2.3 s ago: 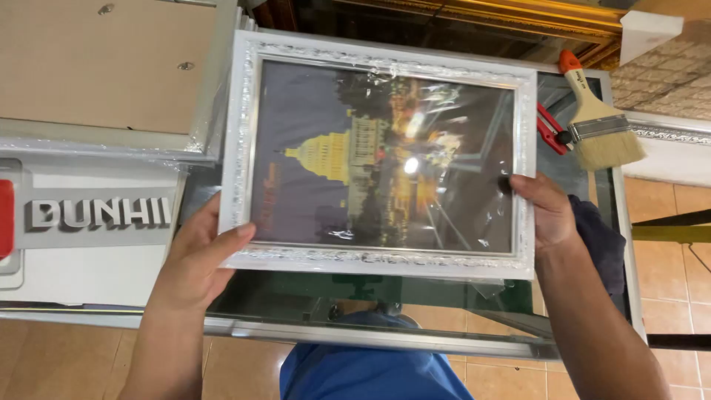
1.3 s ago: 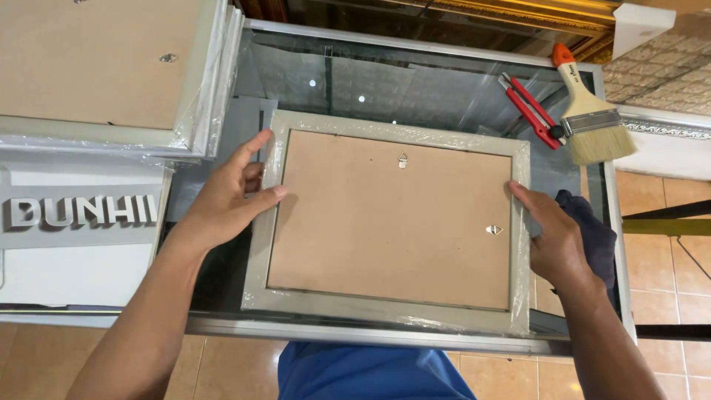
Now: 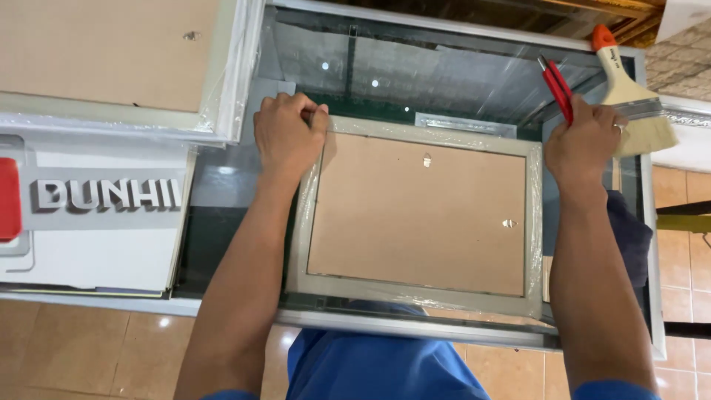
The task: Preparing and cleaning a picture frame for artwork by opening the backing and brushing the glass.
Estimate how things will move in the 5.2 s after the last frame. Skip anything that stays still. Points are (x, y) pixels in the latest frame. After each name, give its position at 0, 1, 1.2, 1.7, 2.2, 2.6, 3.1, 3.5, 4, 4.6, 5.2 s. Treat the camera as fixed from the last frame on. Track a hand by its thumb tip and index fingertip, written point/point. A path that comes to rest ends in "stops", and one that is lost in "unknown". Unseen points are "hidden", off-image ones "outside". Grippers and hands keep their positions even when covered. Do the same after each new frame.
red utility knife: (558, 89) (331, 161) (309, 250) (339, 132) (474, 145) (574, 164) (573, 276) (429, 204) (329, 198) (420, 277) (450, 207)
left hand: (322, 111)/(314, 120) (322, 108)/(316, 118) (322, 108)/(315, 118) (324, 107)/(316, 119) (329, 109)/(318, 121) (349, 120)/(323, 120) (347, 116)/(323, 119) (337, 110)/(324, 120) (336, 111)/(322, 121) (338, 113)/(324, 124) (331, 109)/(322, 122)
right hand: (568, 127)/(573, 98) (368, 176)/(358, 152) (362, 268)/(348, 249) (379, 136)/(361, 128) (519, 152)/(496, 140) (607, 175)/(596, 159) (599, 296)/(586, 283) (460, 228)/(445, 194) (363, 212)/(356, 191) (490, 285)/(457, 274) (491, 225)/(477, 190)

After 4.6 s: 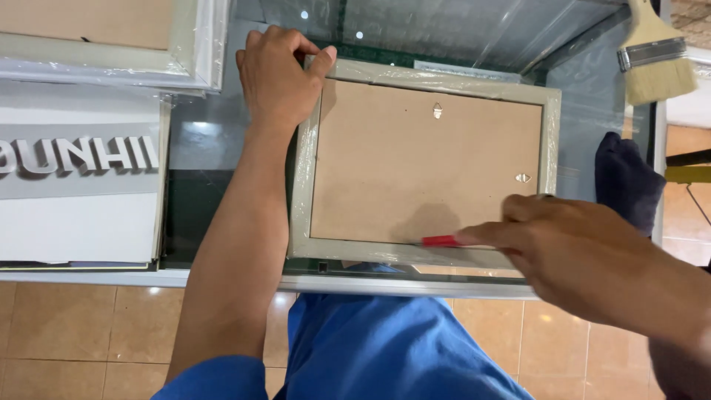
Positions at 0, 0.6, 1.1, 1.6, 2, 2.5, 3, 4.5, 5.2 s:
red utility knife: (448, 240) (491, 152) (337, 143) (350, 75) (430, 71) (608, 104) (604, 178) (406, 241) (648, 65)
left hand: (329, 54)/(313, 67) (322, 47)/(311, 65) (319, 47)/(310, 61) (318, 47)/(311, 63) (316, 47)/(309, 63) (318, 44)/(307, 63) (316, 45)/(307, 63) (319, 38)/(309, 53) (326, 37)/(316, 49)
right hand: (508, 246)/(469, 236) (514, 179)/(498, 140) (378, 164)/(364, 139) (410, 98)/(376, 85) (477, 80)/(450, 79) (636, 128)/(607, 111) (618, 204)/(607, 174) (457, 246)/(418, 234) (639, 99)/(649, 61)

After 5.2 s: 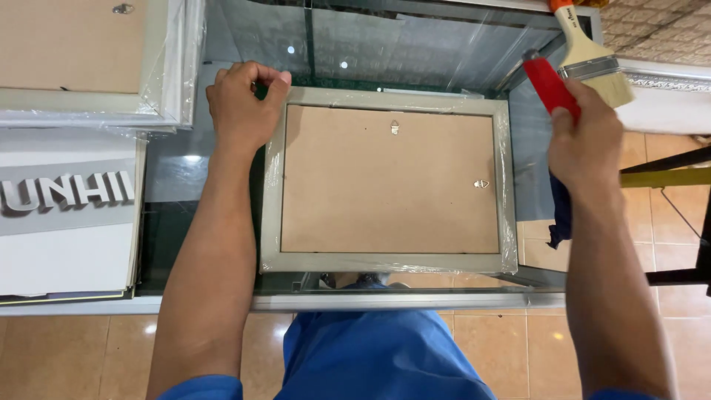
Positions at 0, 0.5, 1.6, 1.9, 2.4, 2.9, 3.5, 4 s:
red utility knife: (551, 89) (510, 47) stops
left hand: (285, 79)/(278, 89) (306, 100)/(304, 96) (310, 102)/(307, 96) (274, 171)/(273, 169) (278, 178)/(269, 175) (307, 251)/(309, 251) (294, 239)/(291, 236) (276, 177)/(266, 183)
right hand: (566, 115)/(569, 82) (471, 98)/(471, 93) (473, 123)/(476, 110) (488, 181)/(494, 174) (493, 188)/(494, 181) (454, 260)/(454, 258) (475, 232)/(475, 224) (487, 177)/(494, 175)

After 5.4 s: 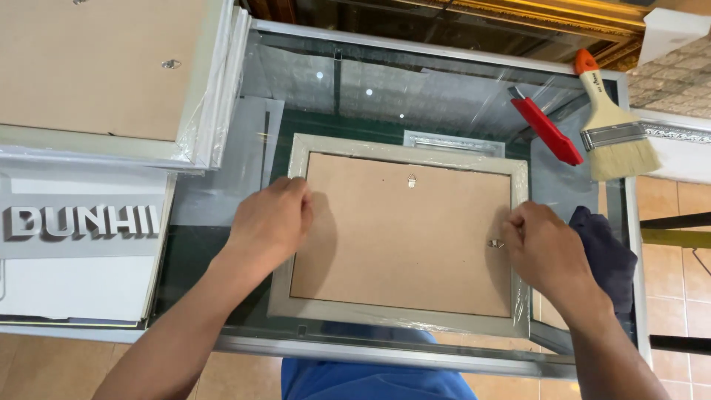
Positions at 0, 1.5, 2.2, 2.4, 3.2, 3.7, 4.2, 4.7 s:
brown backing board: (404, 234) (399, 225) (402, 235) (408, 231) (412, 128) (414, 68) (396, 93) (399, 90)
red utility knife: (547, 128) (547, 128) (547, 128) (547, 128) (547, 128) (536, 116) (526, 107) (568, 161)
left hand: (303, 204)/(299, 206) (308, 202)/(307, 197) (301, 122)/(295, 130) (302, 125)/(296, 131) (295, 120)/(289, 131) (291, 122)/(295, 111) (312, 124)/(308, 114) (311, 126)/(310, 105)
right hand: (511, 229)/(518, 232) (449, 228)/(452, 232) (400, 165)/(405, 166) (403, 159)/(410, 155) unknown

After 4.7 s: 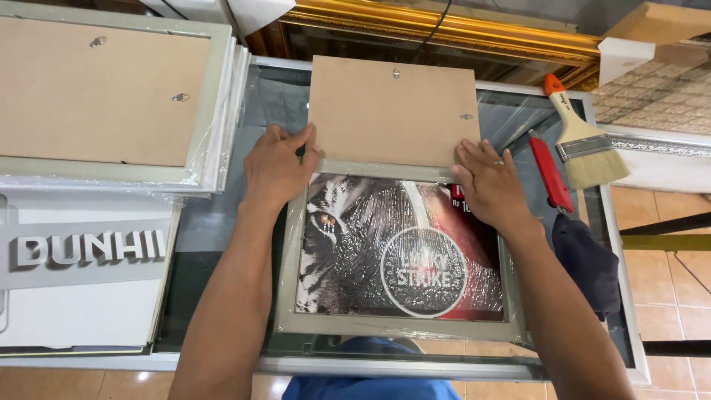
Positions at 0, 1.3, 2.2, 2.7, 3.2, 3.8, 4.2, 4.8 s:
clear plastic film: (400, 247) (389, 227) (395, 126) stops
left hand: (313, 149)/(311, 130) (330, 184)/(323, 190) (340, 191)/(306, 131) (341, 196)/(332, 163) (347, 185)/(319, 145) (328, 182)/(312, 152) (332, 193)/(313, 152) (332, 190)/(312, 154)
right hand: (452, 165)/(458, 148) (405, 237)/(413, 196) (437, 213)/(445, 177) (434, 214)/(438, 184) (426, 224)/(433, 181) (444, 217)/(452, 181) (482, 202)/(487, 178) (518, 187)/(509, 170)

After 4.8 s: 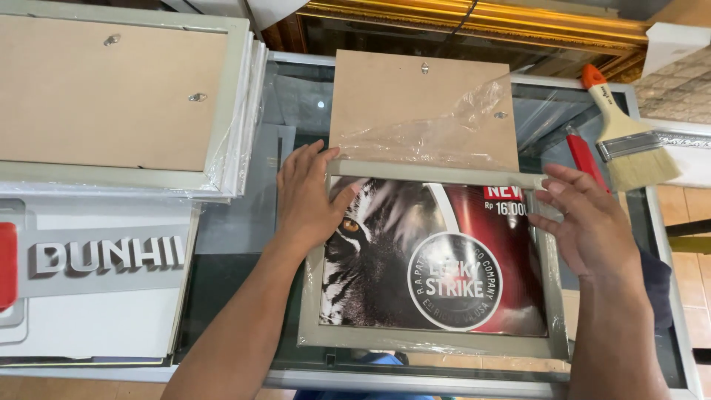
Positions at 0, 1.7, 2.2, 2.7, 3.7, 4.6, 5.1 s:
clear plastic film: (428, 128) (428, 128) (428, 128) (434, 143) (424, 105) (419, 109) (419, 109)
left hand: (356, 189)/(334, 152) (341, 170)/(338, 153) (340, 173)/(337, 156) (410, 189)/(421, 183) (401, 134)/(394, 109) (333, 167)/(317, 160) (325, 160)/(320, 163)
right hand: (560, 188)/(548, 170) outside/(448, 368) unknown

